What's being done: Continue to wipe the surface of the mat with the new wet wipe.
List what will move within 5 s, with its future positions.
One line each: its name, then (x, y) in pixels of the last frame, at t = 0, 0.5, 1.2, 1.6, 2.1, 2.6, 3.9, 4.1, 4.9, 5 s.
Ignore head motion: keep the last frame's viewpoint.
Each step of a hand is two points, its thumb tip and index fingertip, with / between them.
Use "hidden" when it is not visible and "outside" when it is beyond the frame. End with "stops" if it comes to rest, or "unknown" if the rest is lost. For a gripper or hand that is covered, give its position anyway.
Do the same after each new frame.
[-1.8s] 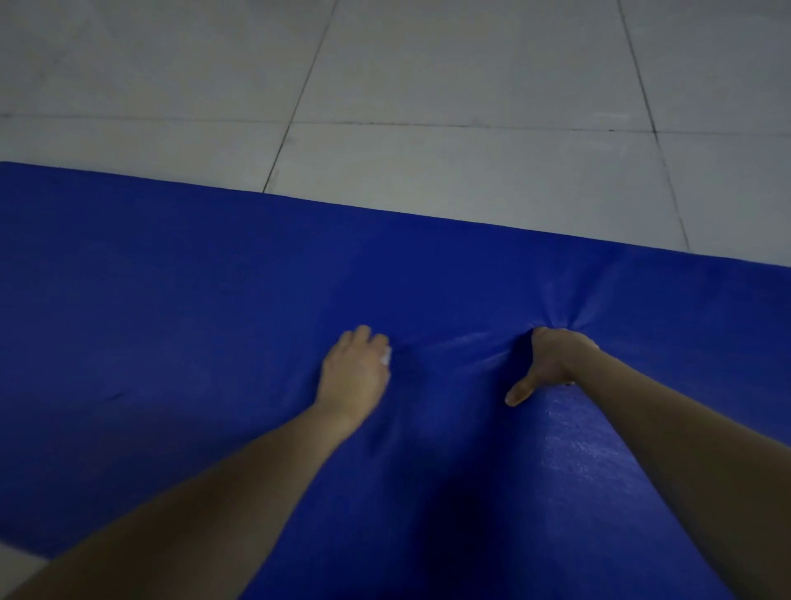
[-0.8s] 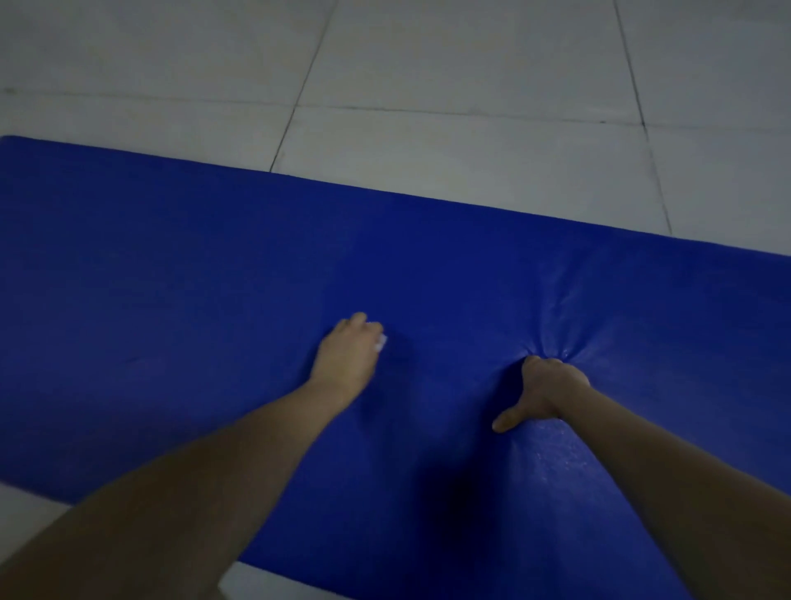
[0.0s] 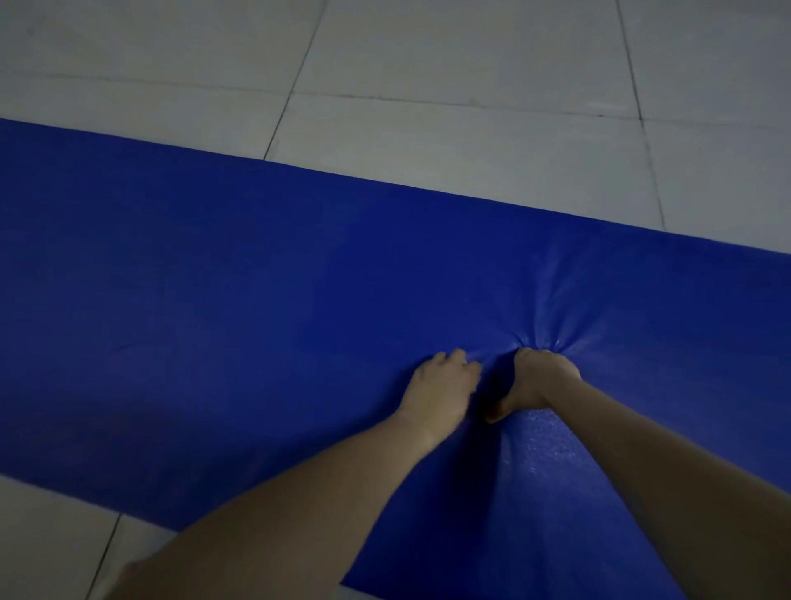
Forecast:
white wet wipe: (471, 365) (330, 349) (379, 376) (362, 374) (423, 385) (379, 397) (475, 462) (456, 459) (468, 491) (455, 480)
left hand: (464, 377)/(465, 382) (324, 347)/(324, 360) (370, 372)/(373, 382) (353, 375)/(355, 380) (421, 402)/(423, 402) (370, 395)/(370, 395) (470, 483)/(479, 472) (449, 472)/(452, 470) (465, 520)/(465, 503) (452, 504)/(453, 492)
right hand: (481, 418)/(519, 369) (482, 422)/(519, 376) (482, 435)/(527, 367) (478, 479)/(522, 403) (476, 479)/(517, 404) (477, 479)/(517, 403) (480, 504)/(522, 438) (471, 554)/(514, 468) (475, 544)/(508, 475) (472, 547)/(506, 478)

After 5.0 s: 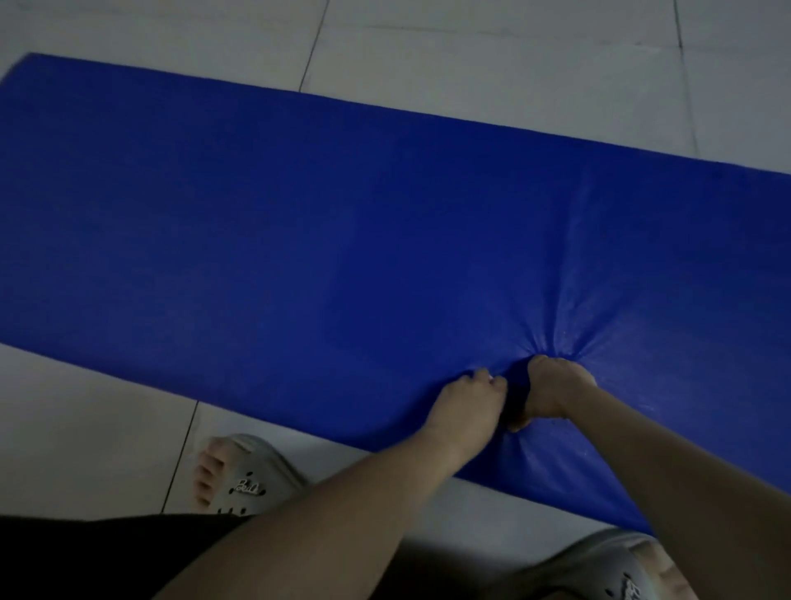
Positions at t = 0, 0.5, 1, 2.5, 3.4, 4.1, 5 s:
blue exercise mat: (418, 275) (418, 275) (418, 275) (418, 275) (418, 275) (418, 275) (400, 297)
white wet wipe: (491, 379) (354, 345) (471, 392) (385, 386) (332, 406) (443, 423) hidden
left hand: (488, 397)/(488, 389) (343, 343)/(341, 350) (469, 408)/(464, 407) (378, 386)/(376, 387) (321, 390)/(320, 389) (445, 439)/(442, 435) unknown
right hand: (506, 430)/(535, 380) (506, 428)/(534, 379) (502, 464)/(537, 389) (498, 460)/(536, 383) (516, 444)/(533, 394) (529, 420)/(533, 393) (461, 458)/(481, 454)

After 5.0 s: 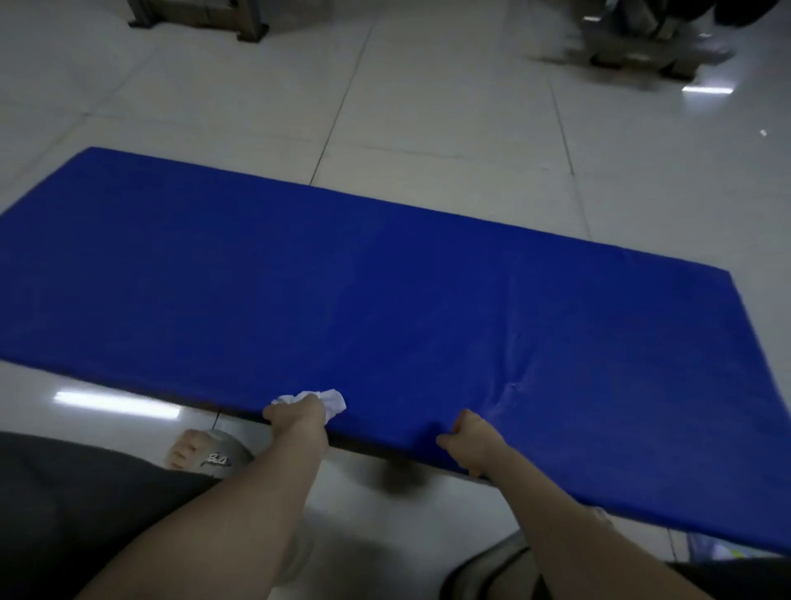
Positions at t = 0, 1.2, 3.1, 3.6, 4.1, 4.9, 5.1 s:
blue exercise mat: (395, 315) (462, 225) (506, 303) (470, 316) stops
white wet wipe: hidden (376, 169) (568, 415) (545, 366) (498, 280) (460, 362) (484, 403)
right hand: (440, 437)/(455, 434) (573, 212)/(584, 233) (623, 438)/(619, 443) (558, 352)/(550, 375) (513, 328)/(501, 320) (457, 364)/(461, 363) (488, 395)/(490, 405)

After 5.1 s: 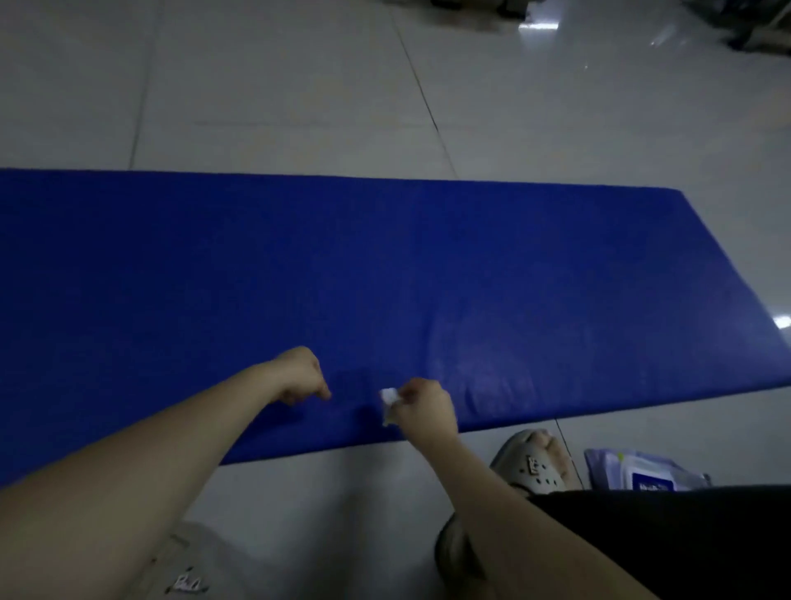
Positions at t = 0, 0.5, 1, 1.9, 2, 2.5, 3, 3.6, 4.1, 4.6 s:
white wet wipe: (391, 403) (450, 391) (361, 401) (393, 371) (348, 377) (439, 354) (429, 359) (421, 395) (450, 364) (339, 395)
left hand: (326, 396)/(314, 393) (308, 419)/(281, 381) (309, 419)/(281, 378) (308, 420)/(283, 386) (308, 421)/(282, 384) (310, 436)/(285, 416) (295, 433)/(295, 439) (311, 478)/(310, 486) (299, 419)/(271, 389) (297, 427)/(276, 371)
right hand: (392, 394)/(397, 403) (450, 391)/(457, 394) (365, 407)/(358, 403) (398, 379)/(395, 371) (355, 384)/(345, 380) (445, 356)/(449, 358) (442, 374)/(437, 373) (430, 388)/(433, 401) (458, 364)/(463, 370) (347, 398)/(343, 403)

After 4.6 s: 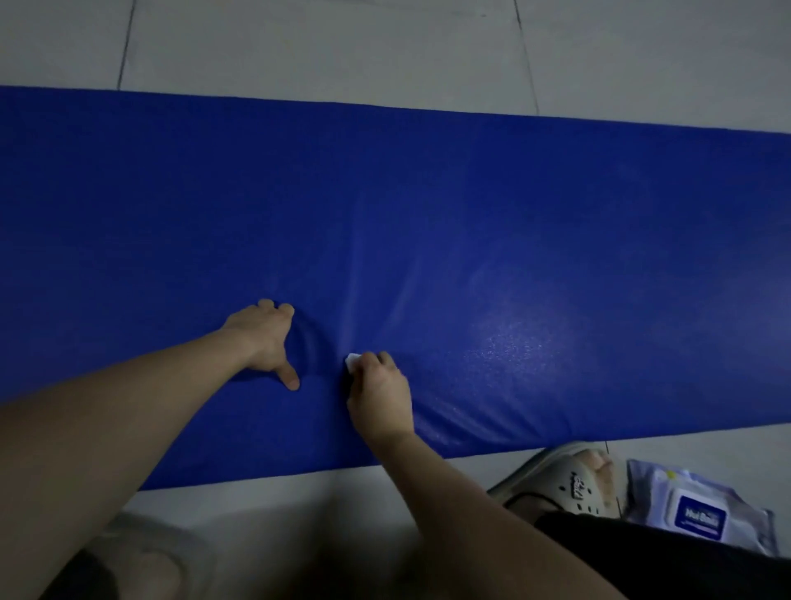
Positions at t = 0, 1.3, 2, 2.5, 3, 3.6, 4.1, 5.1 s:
white wet wipe: (353, 362) (507, 308) (460, 291) (376, 288) (516, 276) (346, 280) (511, 290) (440, 243)
left hand: (303, 392)/(285, 322) (306, 389)/(288, 321) (306, 388)/(289, 322) (305, 387)/(287, 321) (304, 386)/(288, 321) (304, 388)/(286, 322) (305, 387)/(288, 317) (308, 312)/(294, 208)
right hand: (363, 368)/(358, 372) (512, 311)/(515, 319) (470, 295)/(471, 293) (387, 294)/(379, 290) (520, 276)/(528, 282) (361, 288)/(358, 286) (521, 278)/(530, 288) (447, 245)/(458, 240)

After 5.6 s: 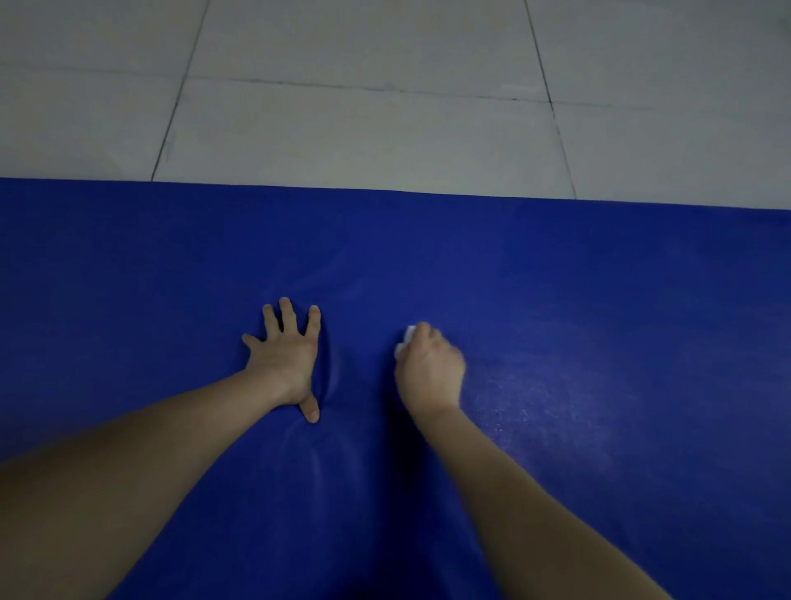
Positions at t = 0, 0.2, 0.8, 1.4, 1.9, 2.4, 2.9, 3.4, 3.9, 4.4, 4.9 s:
white wet wipe: (405, 340) (378, 342) (460, 312) (523, 300) (362, 302) (515, 283) (385, 274) (510, 253) (399, 237) (476, 225) (460, 218)
left hand: (317, 420)/(311, 302) (318, 420)/(311, 303) (318, 419)/(311, 302) (317, 420)/(310, 302) (318, 418)/(311, 302) (317, 420)/(309, 304) (319, 417)/(311, 300) (309, 358)/(311, 248) stops
right hand: (408, 349)/(415, 352) (391, 347)/(398, 350) (462, 316)/(473, 315) (525, 304)/(541, 300) (369, 301)/(376, 302) (519, 284)/(531, 282) (408, 286)/(396, 278) (509, 273)/(515, 266) (412, 257)/(405, 239) (470, 230)/(484, 227) (461, 243)/(463, 226)

